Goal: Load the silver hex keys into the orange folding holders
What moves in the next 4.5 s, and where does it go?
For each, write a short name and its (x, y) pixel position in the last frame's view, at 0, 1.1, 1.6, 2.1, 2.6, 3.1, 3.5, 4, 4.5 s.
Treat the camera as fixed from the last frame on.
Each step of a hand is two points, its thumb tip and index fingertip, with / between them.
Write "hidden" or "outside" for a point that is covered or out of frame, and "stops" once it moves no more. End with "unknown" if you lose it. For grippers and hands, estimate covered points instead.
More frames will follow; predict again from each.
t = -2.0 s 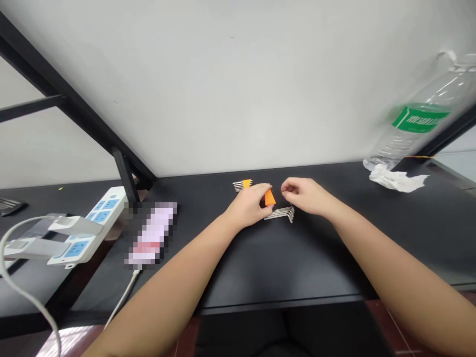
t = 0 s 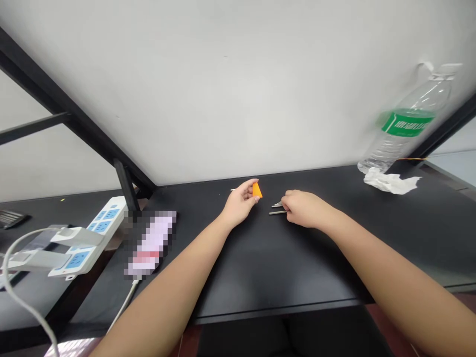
orange hex key holder: (257, 190) (268, 197) (261, 197) (259, 195) (262, 198) (267, 200) (262, 196) stops
large silver hex key: (279, 212) (272, 205) (266, 203) (265, 202) hidden hidden hidden (269, 204) (268, 205)
silver hex key: hidden hidden (279, 204) (276, 201) (274, 197) (274, 201) (269, 199) hidden hidden
left hand: (259, 198)/(259, 181) (271, 205)/(271, 186) (261, 204)/(265, 187) (260, 202)/(263, 186) (264, 204)/(266, 189) (268, 206)/(271, 195) (263, 203)/(266, 187) stops
right hand: (293, 211)/(290, 213) (272, 200)/(274, 203) (289, 206)/(287, 208) (290, 201)/(287, 204) (287, 194)/(281, 200) (272, 198)/(274, 199) (266, 197)/(272, 201) (288, 199)/(287, 202) (288, 204)/(283, 205)

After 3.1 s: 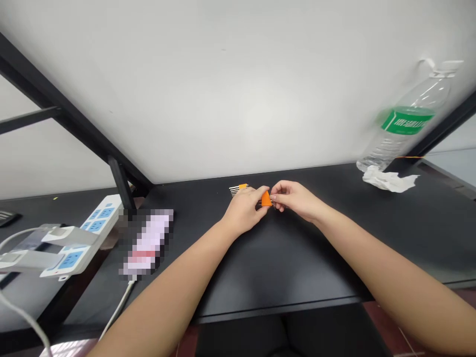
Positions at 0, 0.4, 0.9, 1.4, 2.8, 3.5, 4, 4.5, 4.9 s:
left hand: (266, 205)/(270, 194) (262, 202)/(264, 186) (260, 202)/(264, 187) (261, 203)/(266, 189) (267, 207)/(270, 194) (268, 208)/(269, 203) (264, 205)/(267, 189) stops
right hand: (271, 197)/(273, 198) (265, 196)/(271, 199) (287, 198)/(285, 201) (286, 202)/(282, 204) (279, 200)/(278, 203) (271, 200)/(271, 198) (294, 200)/(292, 203) (288, 205)/(287, 206) (286, 205)/(282, 205)

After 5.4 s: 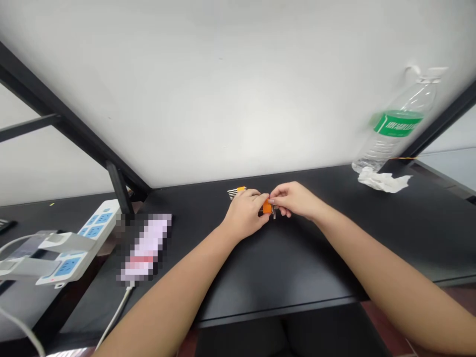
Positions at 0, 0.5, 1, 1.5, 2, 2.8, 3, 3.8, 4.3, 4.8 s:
orange hex key holder: (267, 208) (264, 207) (259, 200) (260, 200) (264, 205) stops
silver hex key: hidden hidden (282, 201) (271, 197) (273, 199) hidden hidden hidden hidden hidden
thin silver hex key: hidden hidden hidden hidden hidden hidden (283, 197) (283, 199) (278, 198) (273, 197)
left hand: (267, 212)/(270, 199) (263, 211)/(262, 208) (258, 206)/(262, 191) (259, 207)/(266, 192) (264, 210)/(269, 195) (263, 207)/(266, 197) (263, 208)/(264, 192) stops
right hand: (271, 201)/(273, 204) (266, 202)/(266, 205) (291, 201)/(289, 204) (284, 206)/(283, 206) (281, 200)/(279, 202) (275, 209)/(262, 199) (288, 200)/(282, 201) (294, 198)/(292, 203) (289, 206)/(287, 206) (285, 204)/(280, 203)

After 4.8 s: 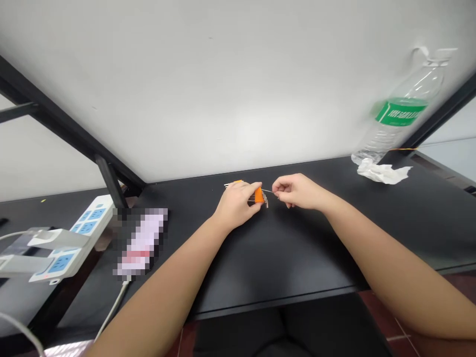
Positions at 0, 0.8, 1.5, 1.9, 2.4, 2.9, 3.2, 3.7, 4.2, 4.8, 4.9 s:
thin silver hex key: hidden hidden hidden hidden hidden (281, 192) (279, 192) (269, 192) (270, 192) (272, 194) (273, 195)
left hand: (258, 201)/(262, 185) (264, 206)/(267, 190) (262, 206)/(266, 196) (264, 207)/(268, 191) (264, 207)/(269, 195) (257, 204)/(265, 185) (257, 203)/(262, 190) (259, 203)/(263, 191) (259, 204)/(263, 190) (261, 206)/(265, 193) (264, 209)/(268, 195)
right hand: (280, 197)/(275, 197) (270, 193)/(273, 193) (272, 197)/(261, 199) (271, 192)/(264, 197) (266, 198)/(263, 199) (290, 196)/(289, 193) (288, 200)/(289, 200) (283, 199)/(279, 198) (284, 200)/(280, 198) (285, 201)/(282, 199) (281, 198)/(281, 196)

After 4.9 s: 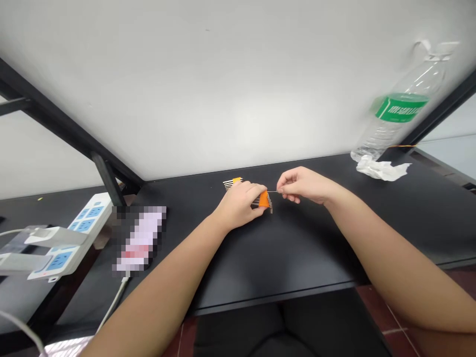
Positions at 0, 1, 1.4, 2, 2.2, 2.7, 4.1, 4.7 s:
orange hex key holder: (264, 199) (263, 195) (260, 196) (263, 197) (270, 191) (287, 174) stops
orange hex key holder: (237, 180) (237, 180) (237, 180) (237, 180) (237, 180) (240, 184) (248, 188) (251, 189)
left hand: (263, 205)/(267, 192) (259, 200)/(266, 196) (255, 197)/(261, 199) (256, 198)/(259, 202) (258, 198)/(260, 189) (240, 190)/(244, 186) (253, 195)/(252, 191) (257, 195)/(253, 192)
right hand: (280, 195)/(281, 193) (264, 199)/(266, 201) (263, 200)/(262, 202) (267, 199)/(261, 201) (273, 193)/(266, 194) (288, 178)/(287, 171) (263, 198)/(260, 191) (265, 201)/(260, 193)

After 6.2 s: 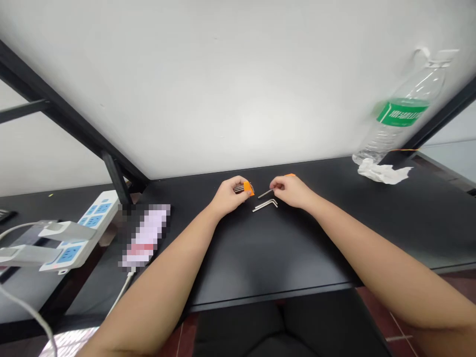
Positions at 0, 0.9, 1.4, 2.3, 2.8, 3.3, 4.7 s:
orange hex key holder: (248, 187) (257, 190) stops
silver hex key: (265, 193) (261, 204) stops
silver hex key: hidden (263, 187) (263, 201) hidden hidden hidden hidden
left hand: (253, 193)/(249, 190) (259, 193)/(260, 183) (255, 197)/(257, 181) (257, 199)/(264, 183) (258, 196)/(260, 179) stops
right hand: (276, 192)/(271, 192) (268, 193)/(265, 188) (268, 202)/(272, 204) (268, 194)/(263, 186) (264, 191)/(260, 184) (270, 187)/(266, 181) (268, 188)/(270, 187)

